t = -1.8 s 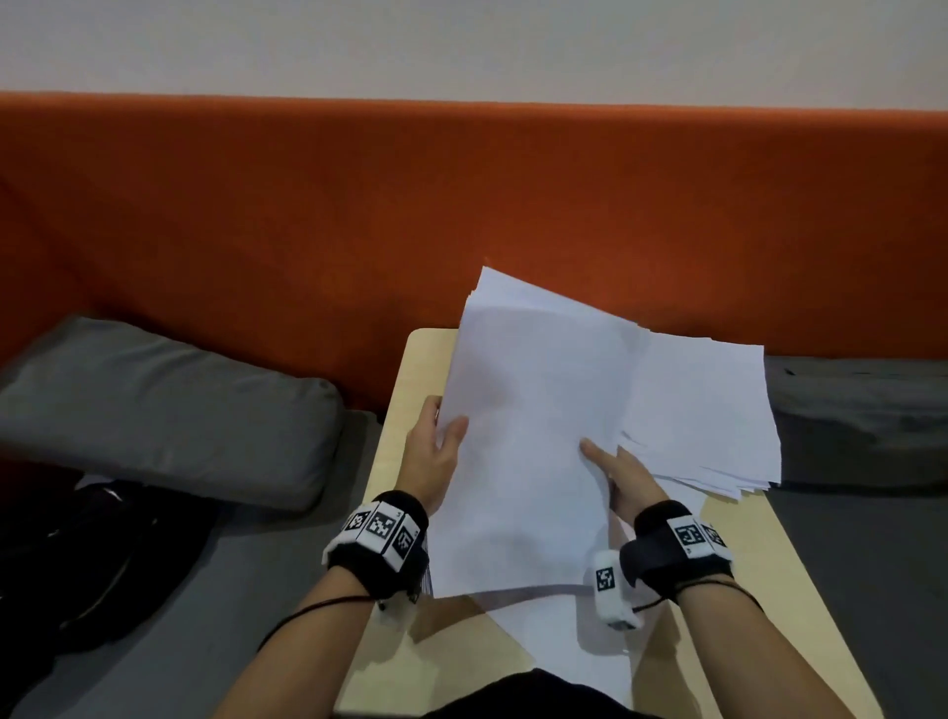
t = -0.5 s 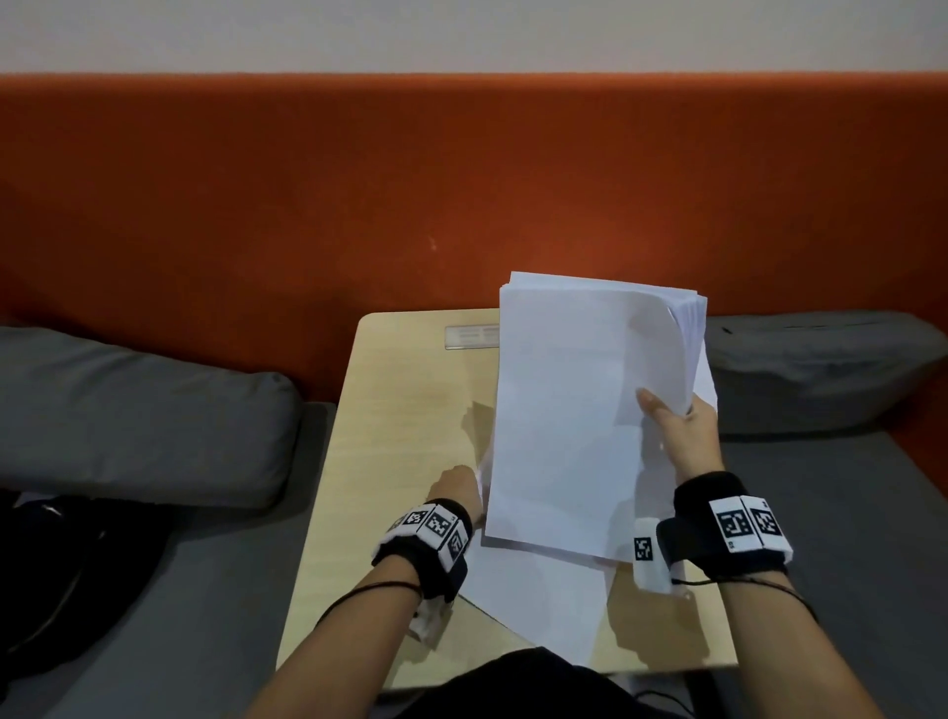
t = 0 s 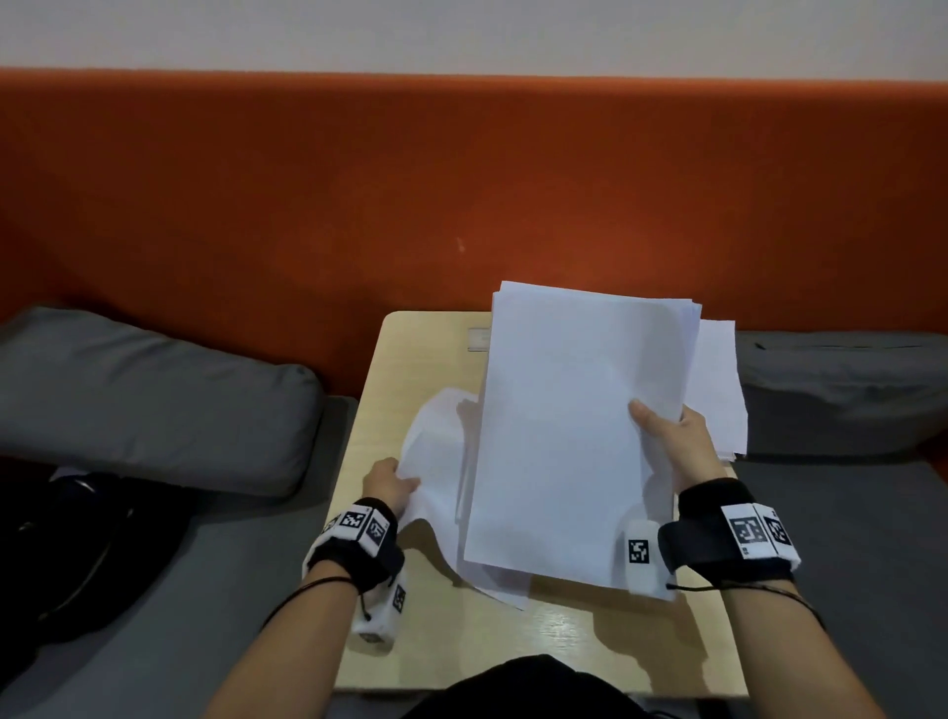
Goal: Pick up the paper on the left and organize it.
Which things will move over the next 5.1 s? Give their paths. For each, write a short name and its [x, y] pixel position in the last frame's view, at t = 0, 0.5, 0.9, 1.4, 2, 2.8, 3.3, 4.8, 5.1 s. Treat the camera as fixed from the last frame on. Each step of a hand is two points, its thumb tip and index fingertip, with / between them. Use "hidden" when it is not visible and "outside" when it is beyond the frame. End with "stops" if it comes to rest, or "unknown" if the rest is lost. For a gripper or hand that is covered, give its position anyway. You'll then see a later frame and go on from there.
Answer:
stack of white paper: [578, 437] [471, 461] [476, 446] [479, 300] [453, 365] [454, 362] [452, 364] [481, 322] [483, 309]
left hand: [415, 479]/[407, 480] [421, 453]/[410, 465] [430, 424]/[420, 405] [401, 336]/[380, 312] [384, 306]/[348, 279] [385, 284]/[373, 284] [365, 248]/[360, 261] [409, 354]/[395, 327] [411, 381]/[408, 359]
right hand: [630, 405]/[628, 399] [526, 461]/[534, 432] [515, 447]/[537, 436] [518, 327]/[521, 317] [521, 323]/[507, 302] [506, 305]/[514, 307] [534, 261]/[529, 270] [522, 373]/[531, 369] [531, 363]/[530, 351]

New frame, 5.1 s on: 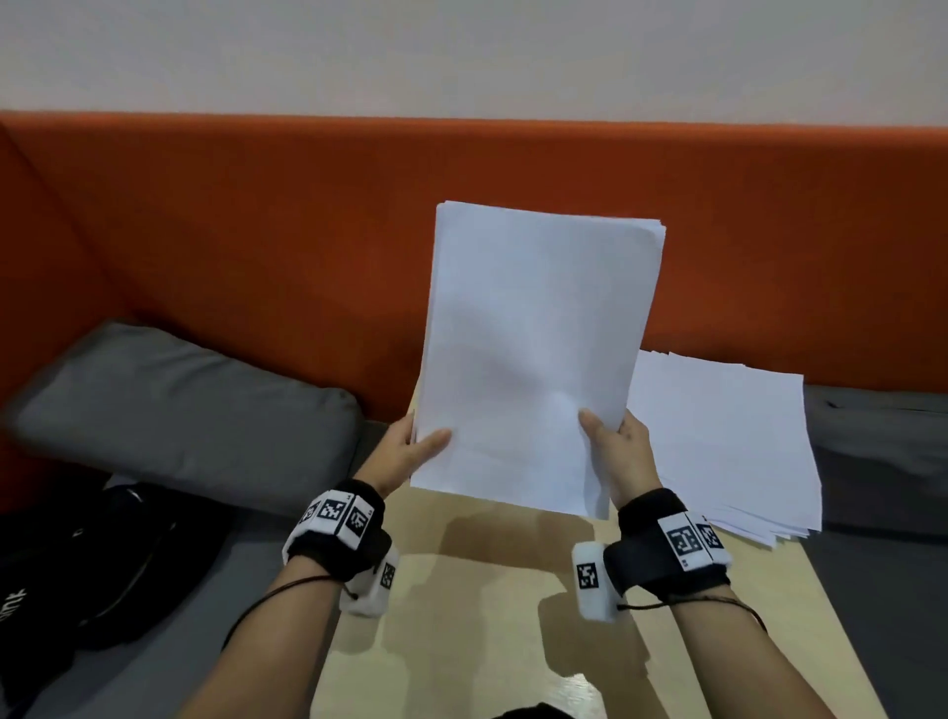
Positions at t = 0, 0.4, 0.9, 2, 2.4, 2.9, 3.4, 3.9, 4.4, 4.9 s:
stack of white paper: [533, 356] [519, 476] [526, 454] [528, 451] [526, 457] [525, 451] [522, 364] [529, 395] [502, 391] [496, 399]
left hand: [456, 429]/[453, 402] [433, 495]/[448, 503] [432, 478]/[442, 472] [454, 483]/[469, 478] [430, 461]/[437, 476] [463, 481]/[447, 463] [455, 399]/[419, 367] [462, 447]/[441, 420] [441, 444]/[430, 410] [446, 444]/[424, 427]
right hand: [581, 414]/[580, 401] [569, 493]/[574, 496] [576, 487]/[586, 486] [580, 496]/[583, 495] [580, 490]/[583, 501] [576, 476]/[585, 457] [575, 414]/[587, 393] [565, 465]/[571, 457] [554, 438]/[568, 432] [545, 446]/[565, 436]

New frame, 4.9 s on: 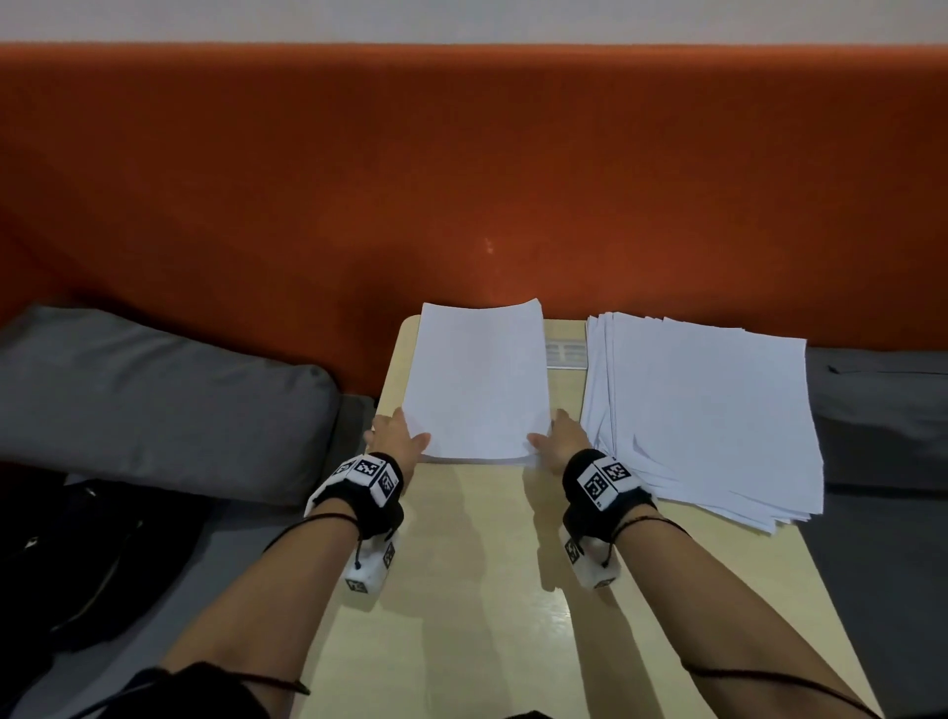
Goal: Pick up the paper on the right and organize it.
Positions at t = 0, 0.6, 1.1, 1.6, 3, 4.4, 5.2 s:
messy pile of white paper: [701, 415] [701, 415] [694, 408] [678, 419] [703, 527] [760, 537] [851, 708]
left hand: [424, 434]/[399, 415] [584, 429]/[553, 400] [633, 390]/[572, 406] [606, 446]/[565, 408] [595, 508]/[583, 475] [595, 463]/[593, 445] [603, 471]/[600, 489]
right hand: [531, 433]/[552, 419] [739, 447]/[762, 434] [749, 463]/[778, 442] [720, 476]/[751, 447] [721, 517]/[740, 489] [752, 528]/[753, 510] [765, 537]/[771, 520]

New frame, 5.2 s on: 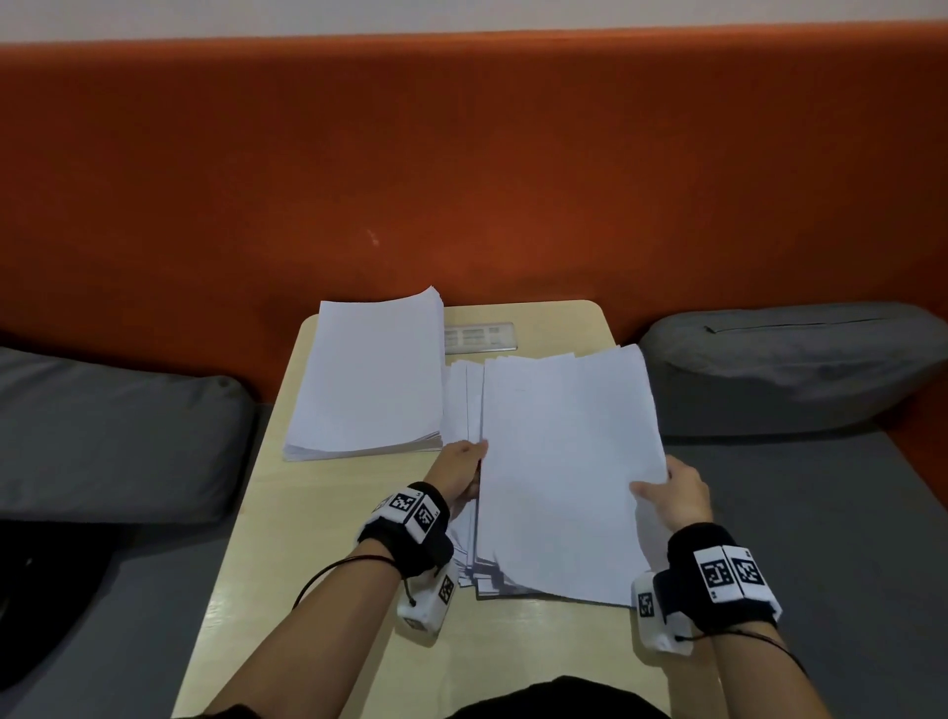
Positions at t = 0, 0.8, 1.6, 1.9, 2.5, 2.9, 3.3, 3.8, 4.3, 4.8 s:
thin sheaf of white paper: [570, 474] [590, 331] [582, 396] [583, 402] [571, 435] [574, 435] [573, 420] [574, 416] [596, 426] [567, 480]
left hand: [487, 444]/[482, 461] [499, 346]/[476, 308] [488, 348]/[457, 328] [511, 346]/[473, 293] [508, 352]/[489, 317] [490, 325]/[483, 325] [458, 315]/[470, 316] [469, 344]/[491, 345] [457, 432]/[464, 416] [470, 469]/[461, 467]
right hand: [636, 486]/[644, 471] [654, 362]/[661, 345] [646, 396]/[639, 391] [644, 394]/[640, 393] [636, 415]/[628, 400] [626, 412]/[626, 389] [698, 335]/[649, 335] [632, 398]/[628, 384] [649, 440]/[648, 432] [637, 483]/[637, 481]

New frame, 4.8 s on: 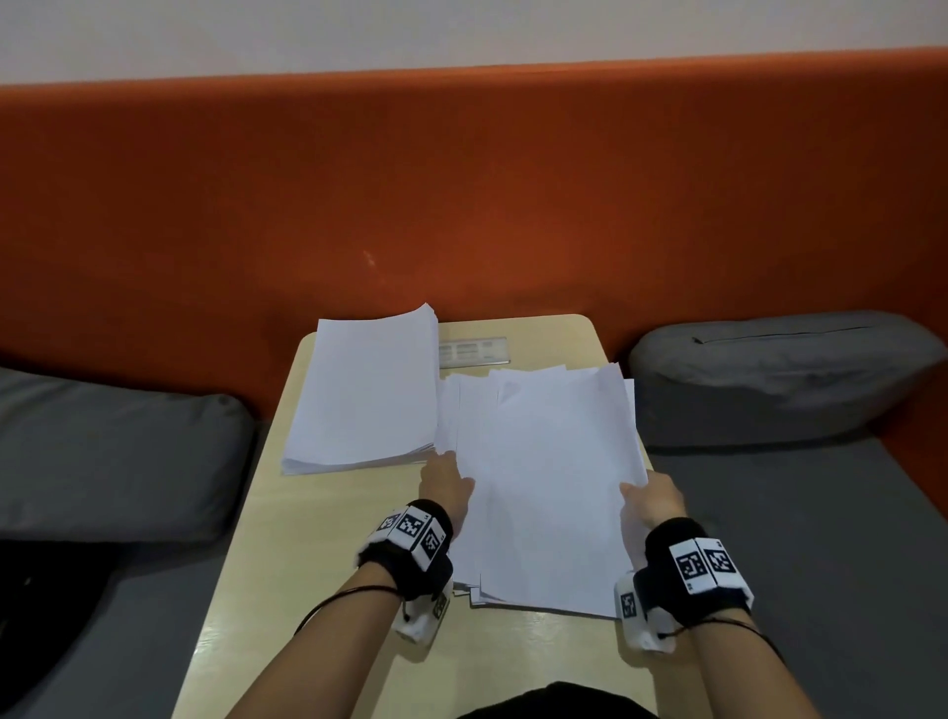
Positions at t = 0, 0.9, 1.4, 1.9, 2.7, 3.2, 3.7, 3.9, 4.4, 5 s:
thin sheaf of white paper: [560, 489] [547, 465] [543, 370] [554, 412] [566, 424] [560, 462] [558, 464] [558, 464] [549, 469] [564, 361]
left hand: [464, 480]/[456, 478] [498, 450]/[493, 414] [453, 366]/[458, 347] [449, 318]/[477, 339] [489, 500]/[488, 496] [471, 479]/[471, 481] [468, 467]/[471, 445] [468, 464]/[477, 447] [499, 468]/[491, 433] [475, 358]/[465, 323]
right hand: [628, 490]/[629, 490] [599, 463]/[599, 461] [604, 395]/[604, 384] [654, 353]/[631, 370] [616, 470]/[615, 464] [617, 498]/[619, 498] [618, 499]/[620, 499] [618, 500]/[622, 501] [592, 497]/[598, 493] [611, 401]/[620, 386]

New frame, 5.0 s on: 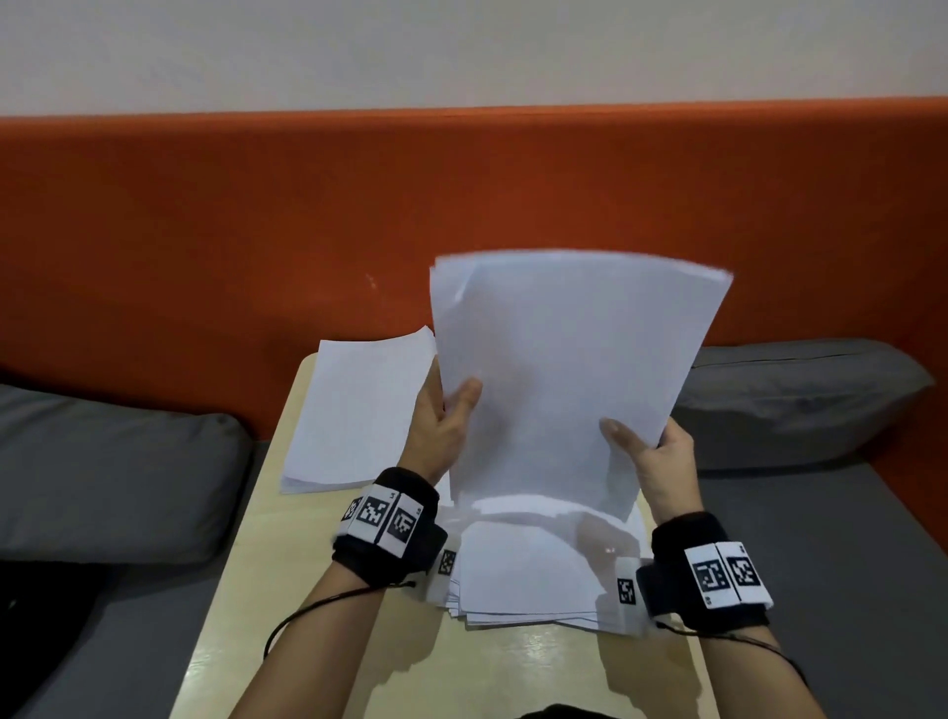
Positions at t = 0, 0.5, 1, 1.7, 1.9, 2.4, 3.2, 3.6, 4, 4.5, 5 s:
thin sheaf of white paper: [560, 383] [586, 457] [568, 497] [548, 515] [551, 515] [550, 517] [554, 516] [553, 517] [553, 517] [569, 505] [587, 450]
left hand: [474, 379]/[465, 344] [455, 468]/[462, 461] [483, 499]/[476, 485] [466, 492]/[468, 478] [470, 482]/[469, 463] [478, 493]/[464, 467] [490, 495]/[466, 467] [494, 501]/[465, 468] [490, 492]/[466, 473] [502, 481]/[495, 461] [512, 453]/[517, 432]
right hand: [605, 422]/[613, 407] [647, 469]/[647, 461] [629, 506]/[630, 500] [615, 520]/[615, 518] [615, 522]/[616, 518] [619, 522]/[621, 519] [618, 522]/[619, 519] [617, 522]/[620, 519] [618, 522]/[620, 518] [618, 513]/[617, 512] [631, 467]/[630, 449]

